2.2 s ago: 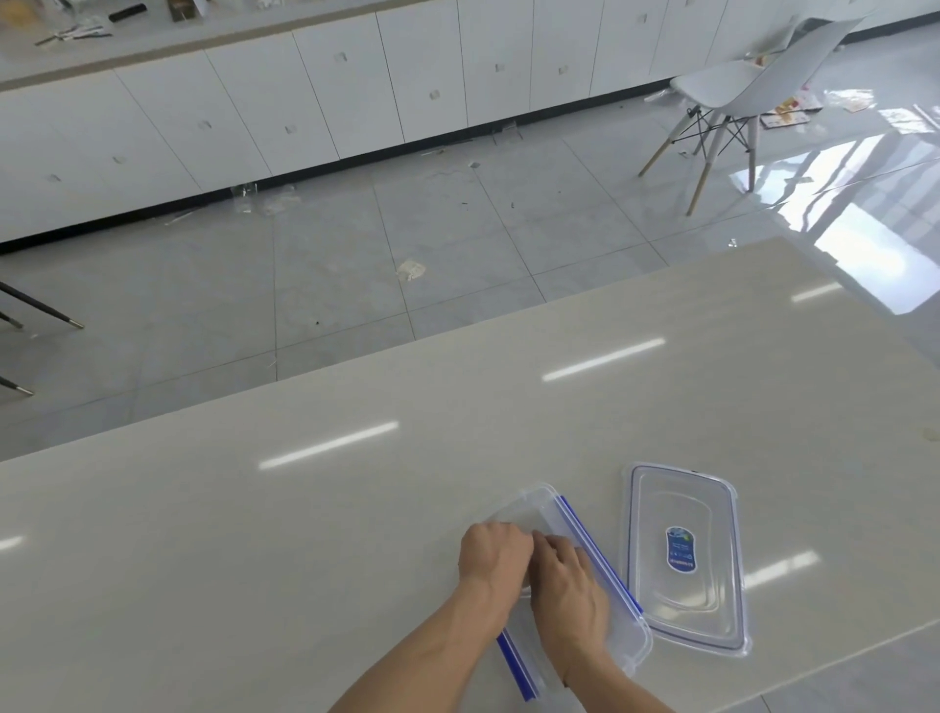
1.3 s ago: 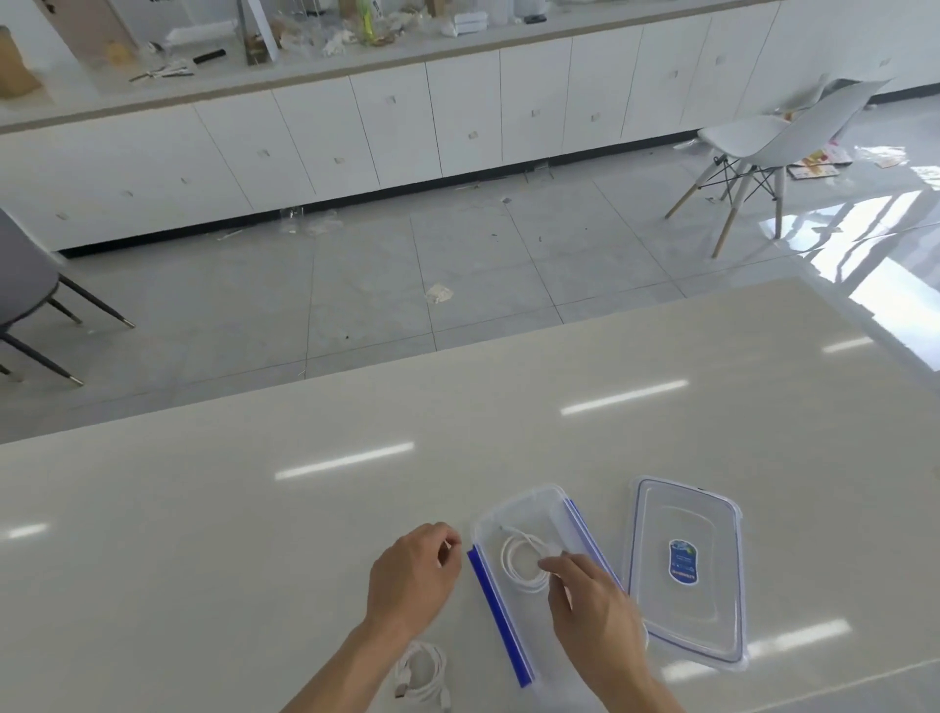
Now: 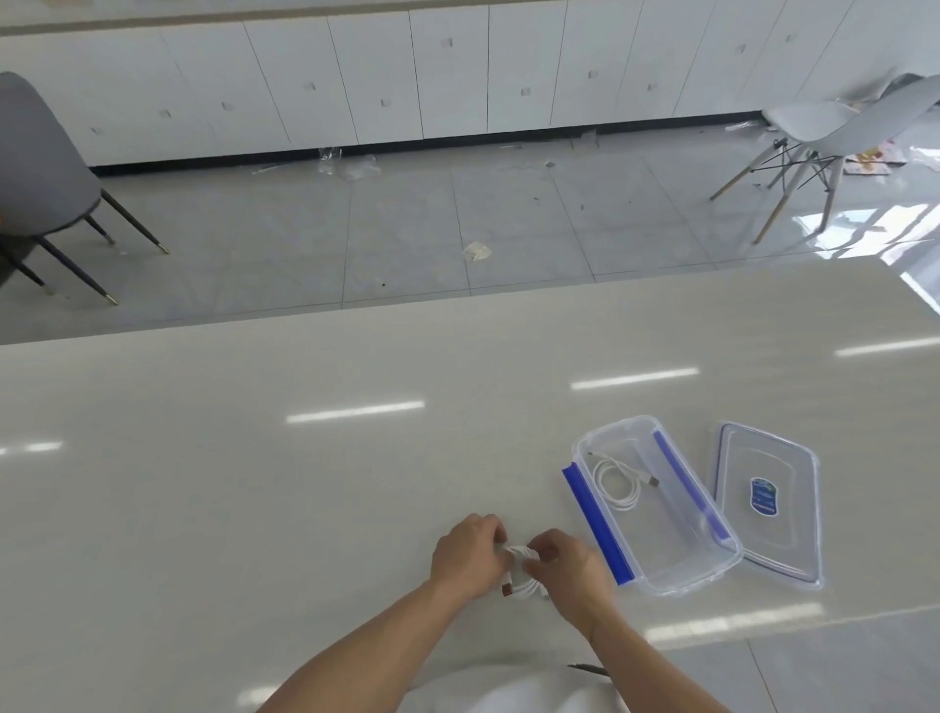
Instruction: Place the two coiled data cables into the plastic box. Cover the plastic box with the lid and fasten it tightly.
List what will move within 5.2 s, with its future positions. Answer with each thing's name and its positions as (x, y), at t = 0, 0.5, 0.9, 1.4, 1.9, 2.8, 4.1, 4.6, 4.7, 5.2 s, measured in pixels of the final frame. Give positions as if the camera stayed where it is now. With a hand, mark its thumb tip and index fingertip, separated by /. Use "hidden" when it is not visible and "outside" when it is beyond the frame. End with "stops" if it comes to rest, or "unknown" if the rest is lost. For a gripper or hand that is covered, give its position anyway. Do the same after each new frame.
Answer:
clear lid with blue label: (767, 501) (767, 501) (767, 501) (767, 501) (767, 501) (767, 501) (767, 501) (764, 499) (762, 498) (776, 471)
coiled white data cable: (521, 572) (520, 547) (606, 511) (661, 517) (639, 535) (645, 537) (596, 539) stops
left hand: (505, 545)/(501, 539) (505, 539)/(503, 534) (593, 495)/(586, 486) (644, 497)/(645, 492) (616, 505)/(613, 504) (626, 496)/(625, 500) (686, 453)/(679, 443) (733, 486)/(703, 452) (736, 495)/(705, 454) (743, 475)/(707, 418)
right hand: (525, 559)/(528, 551) (527, 539)/(528, 528) (618, 503)/(620, 497) (679, 514)/(671, 507) (671, 526)/(656, 517) (652, 520)/(656, 515) (773, 504)/(767, 494) (789, 532)/(816, 520) (779, 529)/(807, 518) (813, 495)/(834, 483)

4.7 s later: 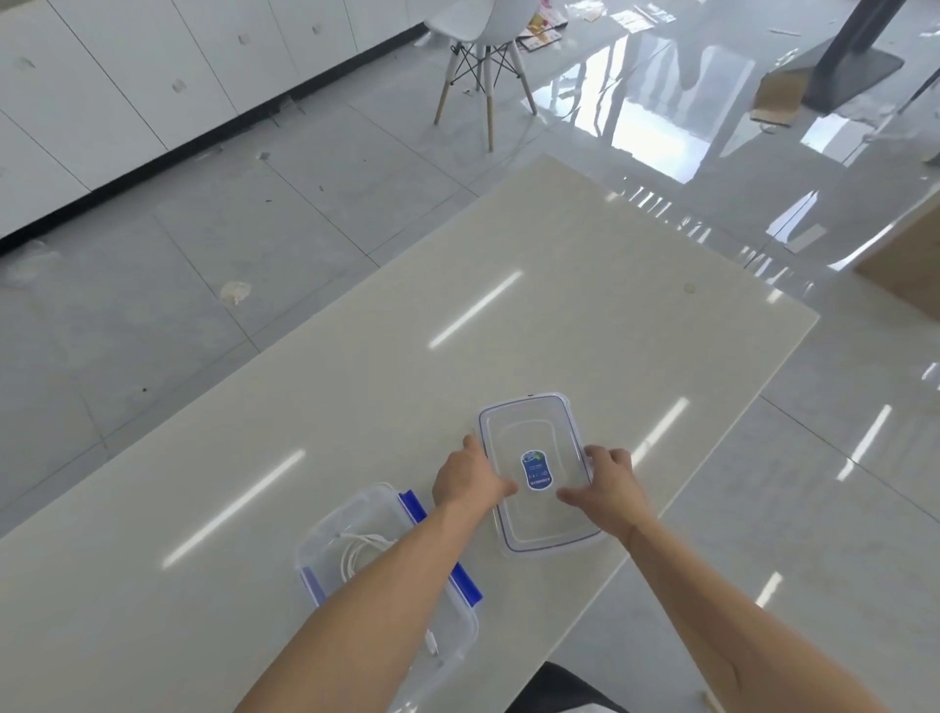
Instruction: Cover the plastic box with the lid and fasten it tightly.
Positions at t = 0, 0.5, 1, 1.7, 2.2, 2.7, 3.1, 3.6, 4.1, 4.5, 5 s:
clear plastic box with blue latches: (389, 591) (389, 591) (389, 591) (389, 591) (389, 591) (389, 591) (361, 627) (363, 626) (369, 620) (374, 614) (364, 634)
clear lid with blue label: (538, 472) (528, 452) (418, 512) (392, 585) (383, 595) (385, 596) (387, 596) (384, 597) (386, 597) (389, 593) (375, 609)
left hand: (514, 487)/(478, 456) (502, 477)/(456, 427) (386, 541)/(336, 499) (354, 614)/(300, 575) (350, 623)/(300, 587) (355, 622)/(299, 598) (355, 624)/(321, 609) (353, 623)/(329, 616) (342, 614)/(341, 614) (335, 612)/(323, 600) (312, 594)/(304, 558)
right hand: (560, 496)/(581, 459) (562, 459)/(576, 430) (453, 482)/(457, 460) (424, 547)/(433, 520) (415, 556)/(425, 534) (408, 575)/(388, 515) (359, 633)/(345, 564) (356, 632)/(347, 564) (361, 630)/(347, 563) (366, 612)/(349, 563) (383, 580)/(375, 533)

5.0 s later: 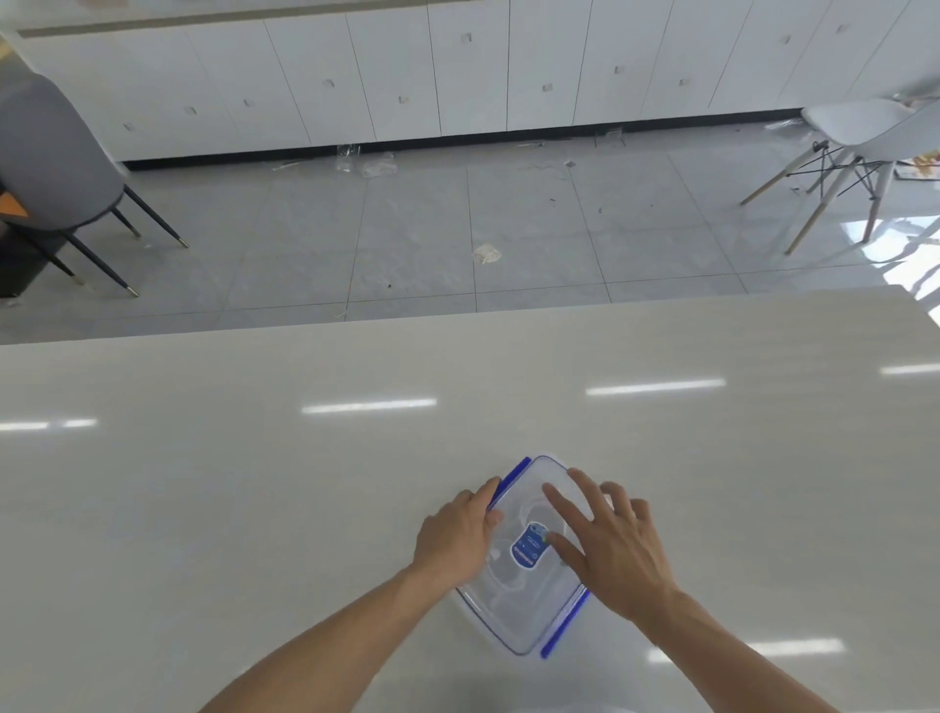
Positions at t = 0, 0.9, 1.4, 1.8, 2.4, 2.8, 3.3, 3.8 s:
clear plastic box with blue latches: (529, 560) (543, 540) (546, 543) (551, 540) (557, 534) stops
clear lid with blue label: (530, 551) (547, 526) (547, 527) (550, 528) stops
left hand: (493, 502)/(496, 473) (459, 491)/(449, 481) (487, 541)/(474, 542) (489, 542)/(470, 536) (493, 572)/(484, 490) (500, 586)/(550, 491) (503, 579)/(546, 493) (511, 581)/(532, 487)
right hand: (556, 535)/(560, 497) (560, 537)/(566, 489) (540, 567)/(549, 496) (541, 569)/(537, 518) (552, 627)/(531, 543) (543, 619)/(530, 542) (543, 611)/(528, 544) (547, 602)/(561, 515)

